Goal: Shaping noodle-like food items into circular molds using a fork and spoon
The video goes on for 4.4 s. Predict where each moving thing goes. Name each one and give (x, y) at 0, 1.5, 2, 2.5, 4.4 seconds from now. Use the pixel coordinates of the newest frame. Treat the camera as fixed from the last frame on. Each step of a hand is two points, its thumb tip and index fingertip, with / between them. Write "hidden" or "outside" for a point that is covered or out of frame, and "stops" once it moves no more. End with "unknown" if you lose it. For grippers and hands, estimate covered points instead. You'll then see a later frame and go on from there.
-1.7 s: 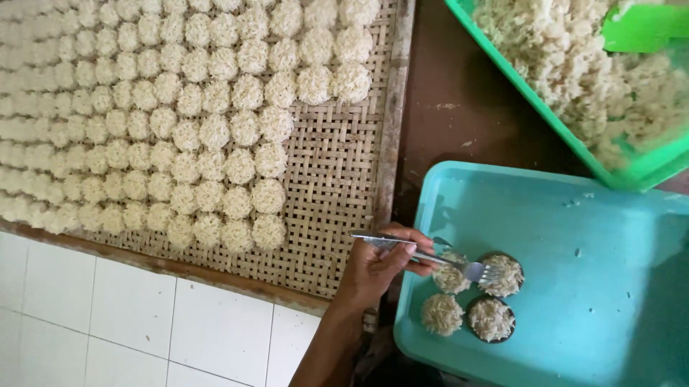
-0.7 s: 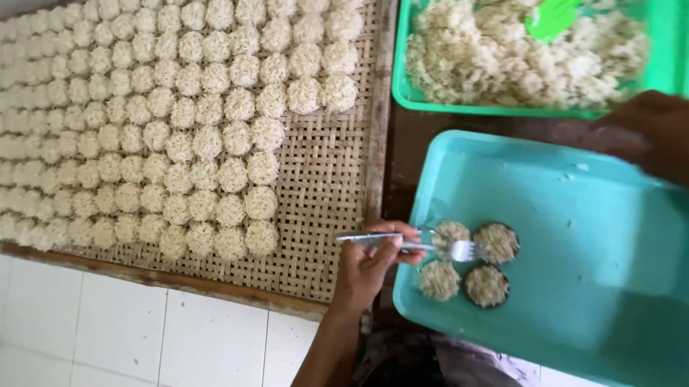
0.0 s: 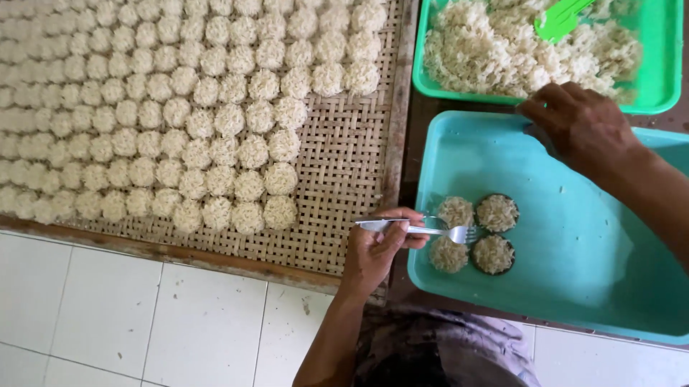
shiny silver fork: (418, 230) (393, 240) (397, 243) (398, 245) (393, 237)
dark metal fork: (403, 219) (380, 232) (381, 234) (383, 236) (377, 229)
left hand: (407, 229)/(418, 221) (386, 237)/(397, 223) (391, 242)/(400, 227) (393, 245)/(399, 229) (382, 232)/(393, 221)

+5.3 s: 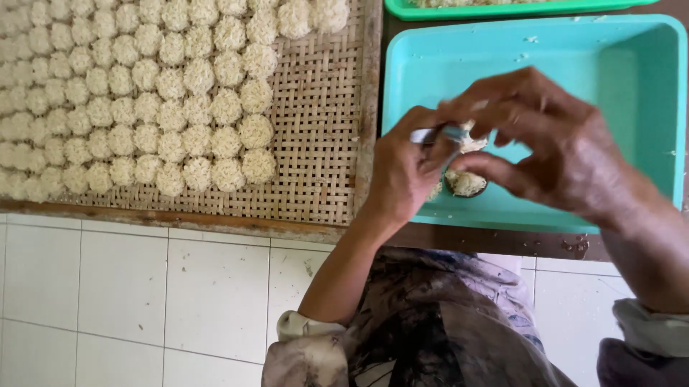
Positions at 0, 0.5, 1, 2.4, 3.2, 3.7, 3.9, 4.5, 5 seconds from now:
shiny silver fork: (433, 135) (428, 149) (424, 141) (431, 141) (424, 129) (418, 135) (416, 136) (419, 132) (424, 133)
dark metal fork: (453, 132) (574, 123) (550, 117) (559, 138) (564, 125) (561, 132) (551, 134) (544, 140) (541, 143)
left hand: (461, 139)/(463, 119) (427, 146)/(430, 123) (424, 139)/(427, 118) (430, 139)/(433, 121) (425, 128)/(427, 107) (418, 131)/(421, 115) (417, 132)/(420, 115) (416, 129)/(421, 111) (422, 128)/(428, 112)
right hand: (461, 162)/(456, 117) (632, 111)/(622, 105) (584, 98)/(605, 94) (596, 121)/(610, 116) (603, 106)/(614, 105) (599, 114)/(603, 114) (584, 121)/(591, 121) (574, 128)/(580, 127) (566, 132)/(581, 128)

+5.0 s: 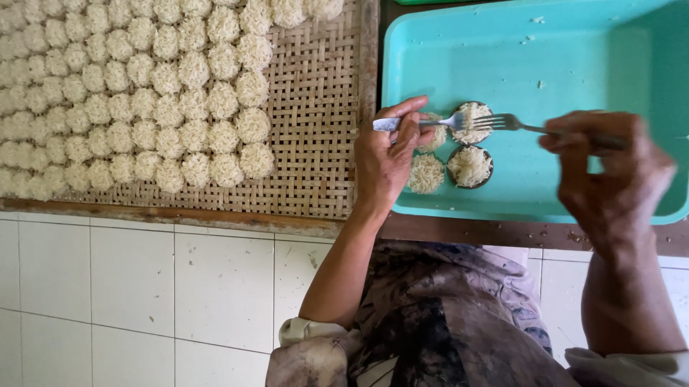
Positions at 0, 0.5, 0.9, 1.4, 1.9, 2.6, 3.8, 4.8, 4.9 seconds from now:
shiny silver fork: (420, 123) (422, 121) (424, 116) (427, 115) (425, 116) (426, 119) (412, 157) (419, 130) (421, 131)
dark metal fork: (544, 130) (551, 130) (540, 118) (545, 127) (545, 128) (558, 128) (561, 160) (559, 137) (550, 136)
left hand: (417, 118)/(424, 101) (422, 116)/(427, 98) (420, 113)/(424, 93) (423, 109)/(429, 96) (418, 109)/(426, 92) (420, 115)/(426, 99) (404, 152)/(411, 137) (417, 132)/(420, 110) (418, 130)/(423, 111)
right hand: (570, 118)/(586, 113) (583, 120)/(591, 126) (568, 108)/(577, 114) (576, 114)/(589, 120) (581, 115)/(588, 113) (600, 123)/(585, 117) (615, 157)/(618, 148) (595, 132)/(610, 129) (580, 126)/(592, 128)

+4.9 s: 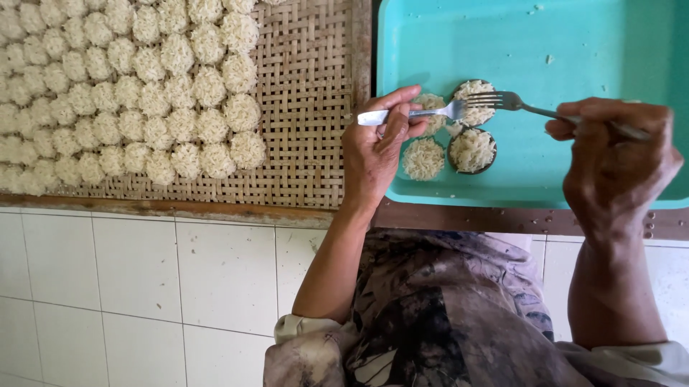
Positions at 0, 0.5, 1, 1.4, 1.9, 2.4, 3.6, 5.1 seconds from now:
shiny silver fork: (413, 113) (412, 110) (396, 139) (409, 119) (397, 133) (420, 104) (409, 97) (406, 143)
dark metal fork: (553, 114) (555, 116) (528, 130) (552, 115) (541, 132) (554, 107) (551, 104) (555, 139)
left hand: (410, 113)/(415, 90) (407, 108)/(411, 88) (389, 137)/(395, 119) (402, 121)/(409, 96) (395, 132)/(396, 115) (418, 101)/(424, 79) (400, 96)/(406, 73) (401, 142)/(406, 123)
right hand: (587, 102)/(601, 104) (588, 113)/(609, 119) (553, 128)/(565, 132) (597, 110)/(614, 106) (569, 129)/(590, 134) (595, 99)/(601, 102) (599, 91)/(606, 90) (604, 138)/(613, 128)

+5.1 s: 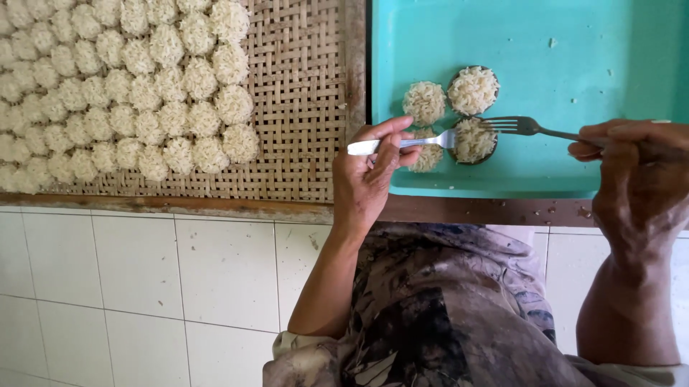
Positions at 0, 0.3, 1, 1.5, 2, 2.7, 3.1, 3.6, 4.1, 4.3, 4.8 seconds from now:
dark metal fork: (564, 135) (544, 130) (567, 135) (562, 140) (555, 139) (566, 149) (550, 150) (545, 154) (545, 156) (554, 151) (561, 138)
left hand: (400, 142)/(405, 121) (400, 142)/(407, 121) (397, 146)/(404, 123) (392, 141)/(397, 119) (382, 140)/(388, 118) (401, 144)/(406, 125) (398, 151)/(404, 134) (394, 150)/(399, 131) (395, 149)/(403, 131) (399, 151)/(406, 135) (403, 147)/(410, 128)
right hand: (617, 135)/(628, 125) (583, 130)/(606, 123) (628, 135)/(629, 128) (626, 141)/(627, 136) (592, 139)/(615, 135) (606, 147)/(631, 148) (583, 150)/(604, 147) (580, 148)/(598, 152) (580, 147)/(599, 155) (584, 152)/(609, 149) (597, 143)/(616, 139)

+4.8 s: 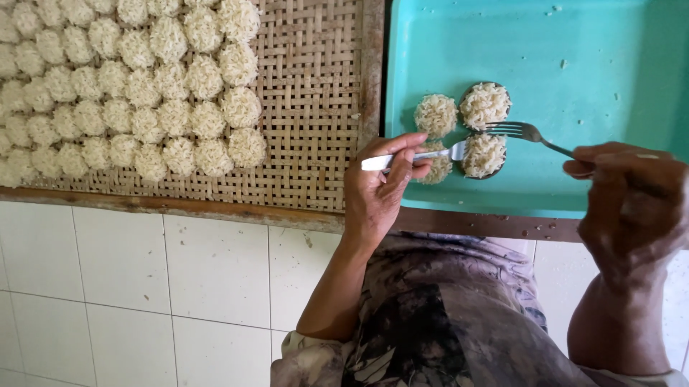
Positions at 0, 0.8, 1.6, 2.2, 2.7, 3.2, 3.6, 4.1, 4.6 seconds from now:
shiny silver fork: (417, 157) (441, 154) (401, 155) (398, 162) (395, 164) (413, 170) stops
dark metal fork: (565, 153) (560, 164) (557, 159) (577, 170) (532, 181) (563, 177) (542, 175) (552, 175) (555, 168)
left hand: (414, 158)/(420, 138) (439, 156)/(445, 134) (392, 156)/(398, 133) (390, 163)/(395, 140) (385, 164)/(391, 144) (409, 169)/(414, 150) (416, 172)/(419, 154) (407, 170)/(413, 150) (413, 167)/(417, 150)
right hand: (599, 159)/(618, 158) (586, 166)/(602, 172) (588, 170)/(607, 172) (627, 185)/(636, 182) (557, 209)/(582, 197) (601, 197)/(621, 185) (572, 192)/(592, 188) (586, 190)/(606, 184) (586, 186)/(613, 183)

